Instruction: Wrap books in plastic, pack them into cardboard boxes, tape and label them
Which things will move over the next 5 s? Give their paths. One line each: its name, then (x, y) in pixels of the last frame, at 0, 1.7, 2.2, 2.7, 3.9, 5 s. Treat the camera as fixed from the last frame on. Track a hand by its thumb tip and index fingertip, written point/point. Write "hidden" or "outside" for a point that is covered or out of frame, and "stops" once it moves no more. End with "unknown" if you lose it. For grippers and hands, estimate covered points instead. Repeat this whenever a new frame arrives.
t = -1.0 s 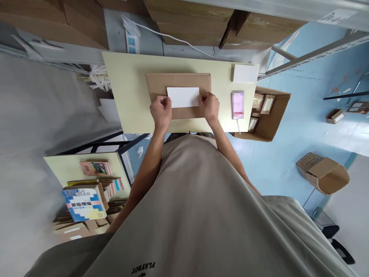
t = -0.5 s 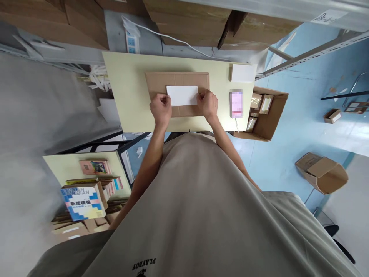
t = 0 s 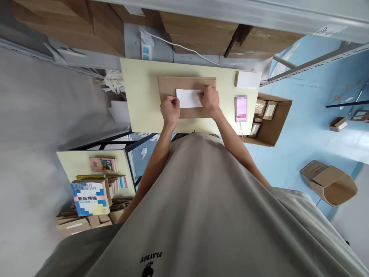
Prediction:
small taped cardboard box: (187, 95) (187, 95) (187, 95) (187, 95) (205, 141) (244, 166)
left hand: (176, 99)/(177, 100) (178, 105)/(177, 97) (180, 107)/(179, 98) (168, 123)/(170, 116) (189, 148)/(188, 150) (234, 170)/(233, 170)
right hand: (200, 94)/(199, 97) (181, 91)/(181, 93) (193, 104)/(192, 106) (212, 123)/(212, 116) (228, 139)/(224, 140) (268, 169)/(264, 169)

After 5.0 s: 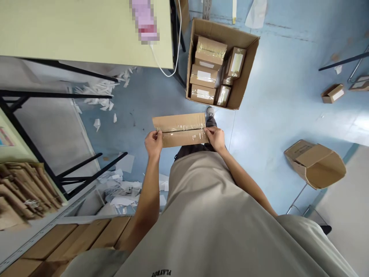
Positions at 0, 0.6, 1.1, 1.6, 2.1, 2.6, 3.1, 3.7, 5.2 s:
small taped cardboard box: (181, 130) (215, 97) (205, 72) (205, 72) (205, 72) hidden hidden hidden hidden
left hand: (159, 131)/(160, 132) (201, 94)/(200, 94) (196, 79)/(195, 77) (165, 111)/(168, 108) (29, 137)/(35, 127) outside outside outside outside

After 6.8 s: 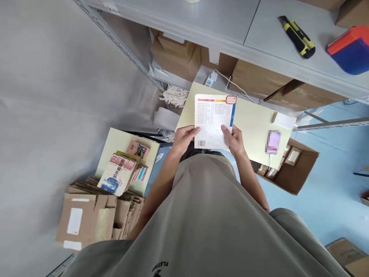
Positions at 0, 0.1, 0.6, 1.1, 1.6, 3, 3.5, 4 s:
blue, white and yellow book: (214, 122) (215, 120) (220, 119) (219, 114) (227, 122) (230, 124) (205, 121) (183, 127)
left hand: (201, 128)/(201, 130) (203, 126)/(203, 127) (217, 126)/(213, 121) (210, 121)/(204, 120) (208, 120)/(196, 119) (228, 141)/(237, 140) (203, 120)/(198, 118) (187, 131)/(189, 130)
right hand: (223, 126)/(219, 128) (224, 124)/(221, 126) (227, 120)/(222, 123) (233, 119)/(230, 115) (238, 123)/(237, 119) unknown

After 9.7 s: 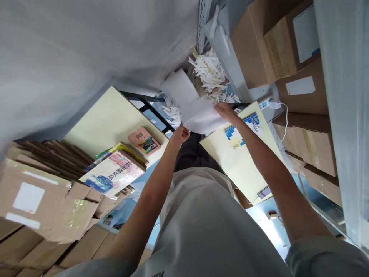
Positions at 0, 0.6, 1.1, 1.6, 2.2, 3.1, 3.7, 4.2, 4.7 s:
blue, white and yellow book: (243, 130) (243, 130) (243, 130) (243, 130) (243, 130) (243, 130) (243, 131) (293, 161) (249, 166)
translucent plastic wrapping sheet: (202, 116) (206, 117) (222, 140) (285, 202) (249, 165) (242, 159) (239, 159) (242, 159) (240, 156)
left hand: (190, 126)/(185, 124) (184, 116)/(185, 120) (190, 125)/(194, 133) (265, 204)/(251, 200) (249, 180)/(245, 178) (228, 145)/(228, 145) (242, 123)/(241, 120) (286, 162)/(277, 153) (247, 158)/(244, 158)
right hand: (211, 110)/(216, 113) (208, 106)/(215, 113) (231, 108)/(234, 120) unknown

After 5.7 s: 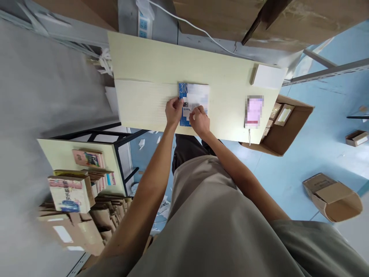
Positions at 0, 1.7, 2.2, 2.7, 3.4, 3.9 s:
blue, white and yellow book: (193, 104) (186, 105) (166, 106) (162, 105) (158, 103) (125, 112)
translucent plastic wrapping sheet: (161, 104) (150, 103) (138, 107) (142, 106) (159, 103) (125, 112)
left hand: (184, 98)/(181, 100) (195, 118)/(197, 110) (167, 121)/(173, 121) (169, 123)/(170, 124) (155, 112)/(155, 104) outside
right hand: (191, 113)/(190, 115) (188, 113)/(189, 101) (160, 80)/(172, 75) (151, 90)/(155, 85) (170, 115)/(166, 108) outside

